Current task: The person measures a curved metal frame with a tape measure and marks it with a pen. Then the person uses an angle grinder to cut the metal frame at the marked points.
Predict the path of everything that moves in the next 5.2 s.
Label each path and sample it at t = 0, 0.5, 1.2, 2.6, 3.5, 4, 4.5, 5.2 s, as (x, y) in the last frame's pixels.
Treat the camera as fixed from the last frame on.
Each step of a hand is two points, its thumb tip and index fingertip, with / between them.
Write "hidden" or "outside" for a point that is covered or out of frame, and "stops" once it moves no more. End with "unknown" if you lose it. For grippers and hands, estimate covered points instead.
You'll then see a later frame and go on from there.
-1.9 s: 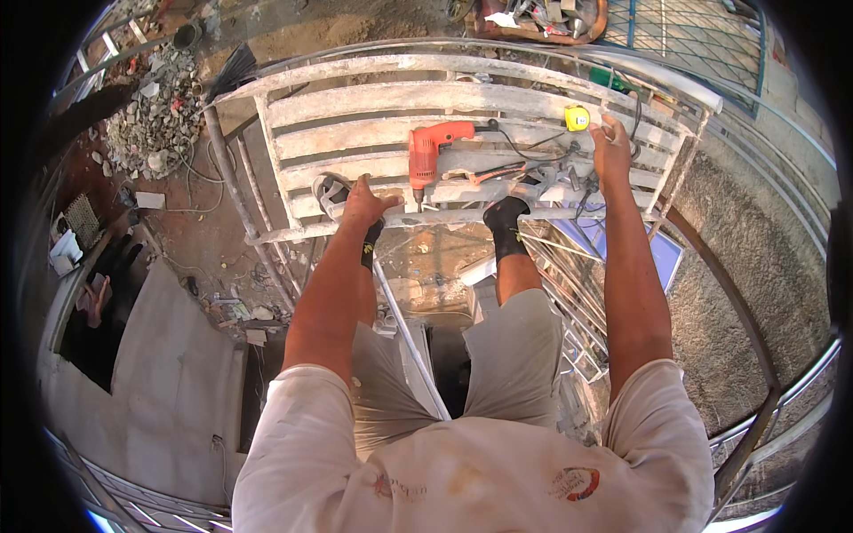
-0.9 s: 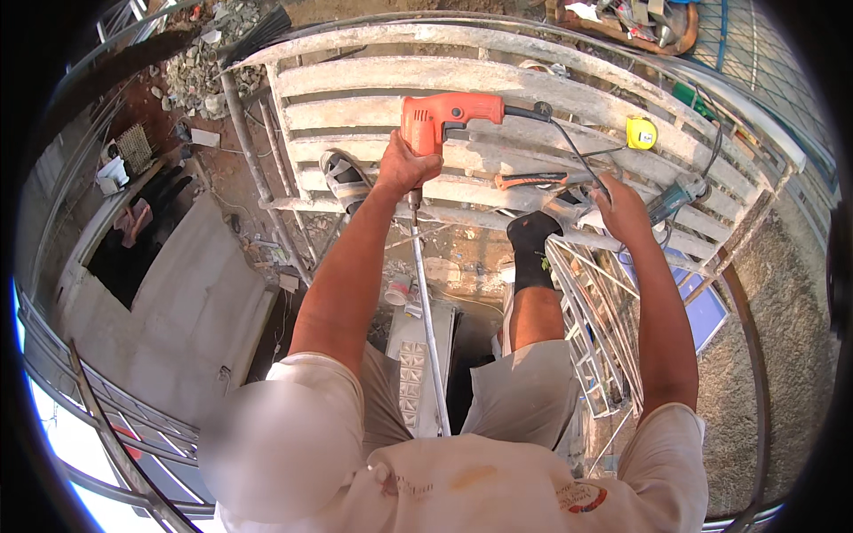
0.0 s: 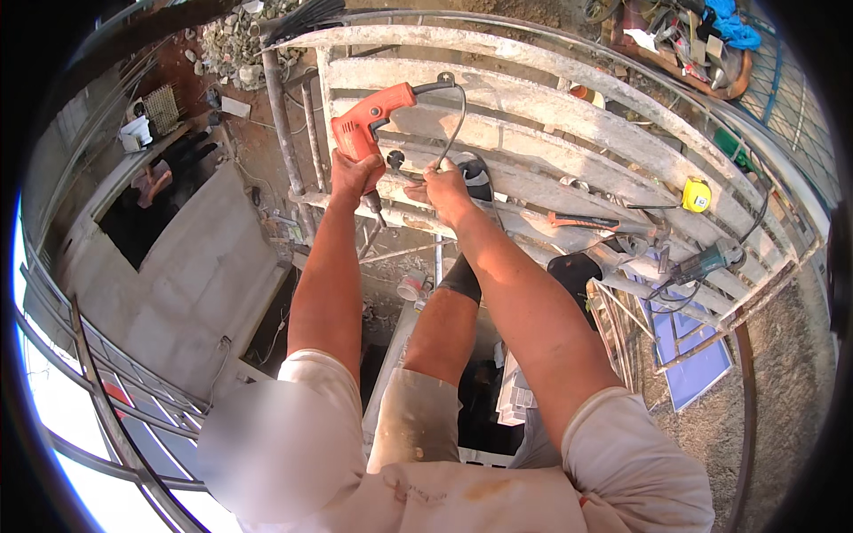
orange electric drill: (363, 120) (377, 120) (386, 122) (377, 132) stops
yellow tape measure: (696, 196) (696, 196) (684, 192) (550, 473) (503, 523) (369, 504) (338, 491) (338, 507)
left hand: (380, 160)/(360, 149) (390, 152)/(382, 139) (390, 148)/(342, 135) (559, 470)/(562, 425) (507, 517)/(534, 475) (386, 501)/(396, 459) (356, 490)/(357, 448) (354, 502)/(356, 462)
right hand: (424, 165)/(424, 165) (572, 178)/(603, 173) (665, 194)/(690, 178) (566, 436)/(565, 426) (600, 379)/(601, 364) (592, 379)/(594, 361) (582, 374)/(585, 353) (573, 412)/(578, 391)

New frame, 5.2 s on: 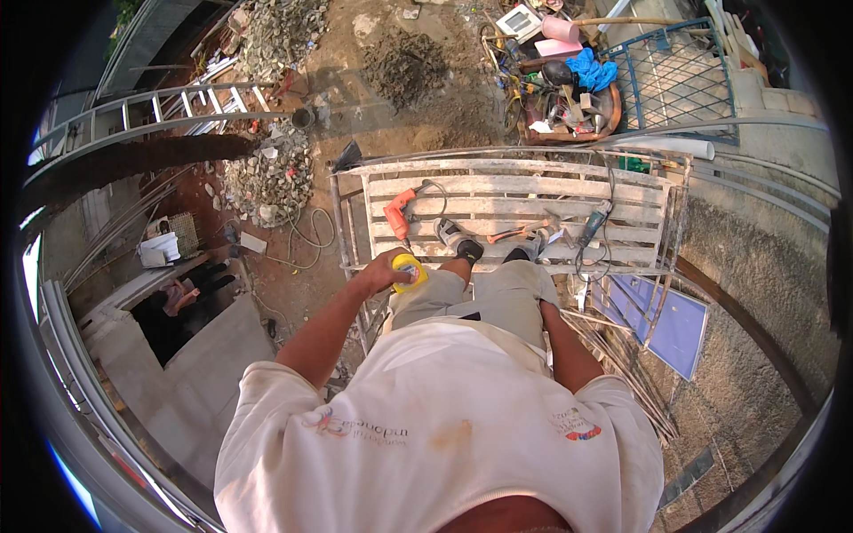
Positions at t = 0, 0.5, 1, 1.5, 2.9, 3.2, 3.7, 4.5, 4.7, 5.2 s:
yellow tape measure: (408, 272) (396, 258) (387, 246) (363, 263) (177, 505) hidden hidden (146, 526) stops
black marker pen: hidden (560, 300) (421, 230) (377, 238) hidden hidden hidden hidden hidden hidden
left hand: (413, 280)/(413, 265) (405, 265)/(402, 244) (395, 262)/(396, 231) (376, 274)/(374, 246) (235, 495)/(181, 445) outside/(140, 522) outside/(112, 509) (164, 528)/(106, 495) (163, 528)/(106, 493) (169, 531)/(110, 492)
right hand: (528, 304)/(528, 299) (560, 314)/(557, 299) (399, 246)/(413, 225) (371, 263)/(376, 241) (73, 118)/(86, 94) unknown

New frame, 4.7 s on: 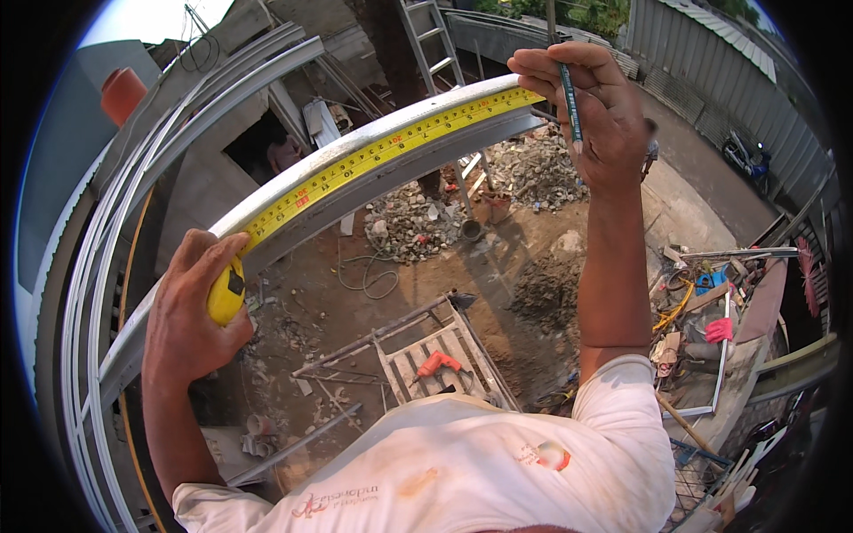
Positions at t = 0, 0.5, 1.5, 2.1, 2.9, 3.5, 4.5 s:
yellow tape measure: (227, 292) (225, 296) (225, 295) (225, 297) (223, 298) (224, 299) (261, 325)
black marker pen: (569, 99) (487, 69) (495, 72) (490, 85) (489, 85) (492, 87) (571, 158)
left hand: (232, 313)/(238, 239) (230, 319)/(237, 241) (231, 320)/(238, 242) (228, 324)/(238, 244) (231, 323)/(237, 244) (225, 328)/(235, 245) (261, 348)/(268, 283)
right hand: (572, 76)/(554, 47) (463, 85)/(463, 89) (464, 92)/(459, 87) (455, 109)/(458, 107) (454, 108)/(456, 105) (457, 110)/(456, 106) (550, 140)/(548, 142)

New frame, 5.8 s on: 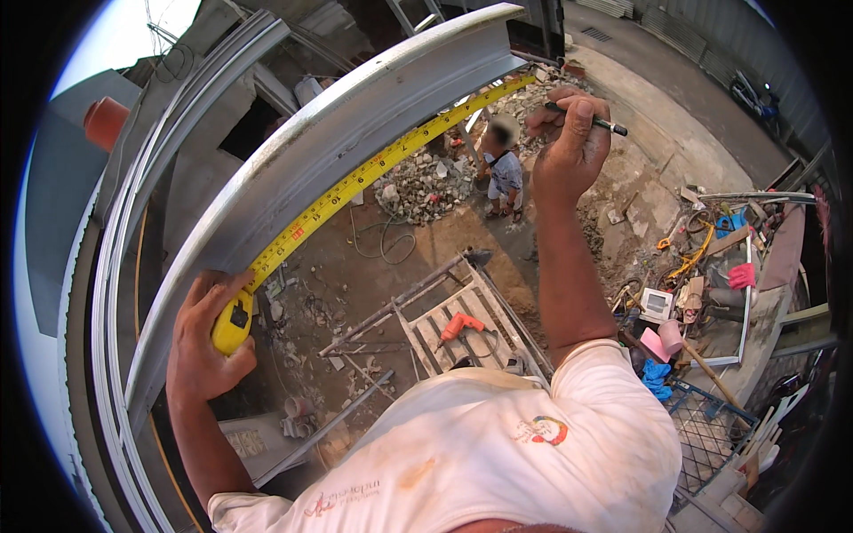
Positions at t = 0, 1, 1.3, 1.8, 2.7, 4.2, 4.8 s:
yellow tape measure: (233, 321) (257, 326) (252, 327) (243, 325) (243, 326) (313, 349) (325, 357)
black marker pen: (589, 119) (570, 102) (585, 121) (486, 118) (477, 111) (479, 108) (477, 116)
left hand: (243, 349)/(243, 279) (263, 351)/(262, 286) (259, 356)/(259, 286) (253, 352)/(251, 284) (252, 356)/(253, 286) (320, 367)/(320, 322) (333, 373)/(332, 334)
right hand: (573, 99)/(553, 89) (550, 71)/(547, 70) (609, 121)/(569, 87) (445, 133)/(451, 127) (435, 131)/(445, 127) stops

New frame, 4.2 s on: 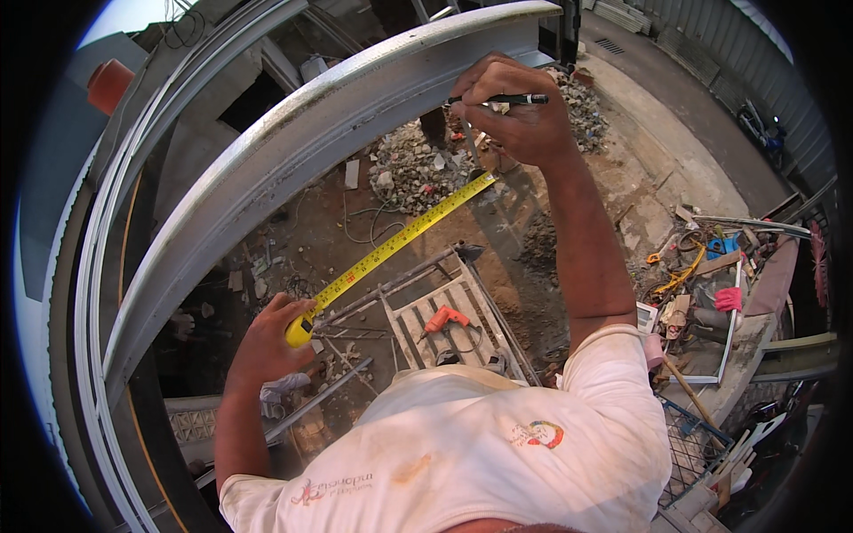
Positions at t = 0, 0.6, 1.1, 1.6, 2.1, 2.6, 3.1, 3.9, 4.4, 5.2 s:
yellow tape measure: (300, 330) (310, 340) (316, 343) (319, 338) (334, 333) (373, 316) (381, 324) (379, 313) (399, 312) (490, 375)
black marker pen: (501, 99) (498, 106) (502, 107) (497, 109) (526, 103) (568, 303) (476, 438) hidden hidden hidden
left hand: (306, 350)/(308, 303) (318, 357)/(319, 317) (323, 360)/(324, 320) (329, 356)/(329, 320) (342, 350)/(342, 318) (374, 327)/(381, 295) (381, 331)/(393, 316) (379, 320)/(391, 311) (396, 321)/(411, 312) (486, 387)/(505, 376)
right hand: (456, 114)/(467, 109) (454, 117)/(466, 113) (457, 117)/(468, 114) (456, 119)/(469, 114) (477, 111)/(488, 108) (561, 295)/(559, 300) (472, 437)/(476, 430) (437, 438)/(434, 433) (463, 437)/(474, 435) (507, 387)/(504, 382)

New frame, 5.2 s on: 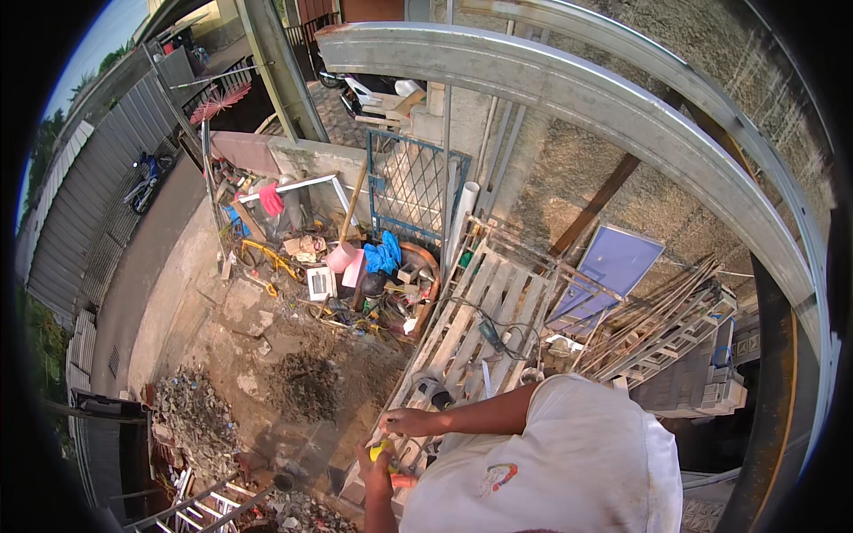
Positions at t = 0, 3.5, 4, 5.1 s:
yellow tape measure: (377, 453) (475, 266) (465, 233) (424, 233)
left hand: (388, 452)/(373, 437) (484, 267)/(471, 263) (475, 232)/(458, 228) (437, 231)/(421, 232)

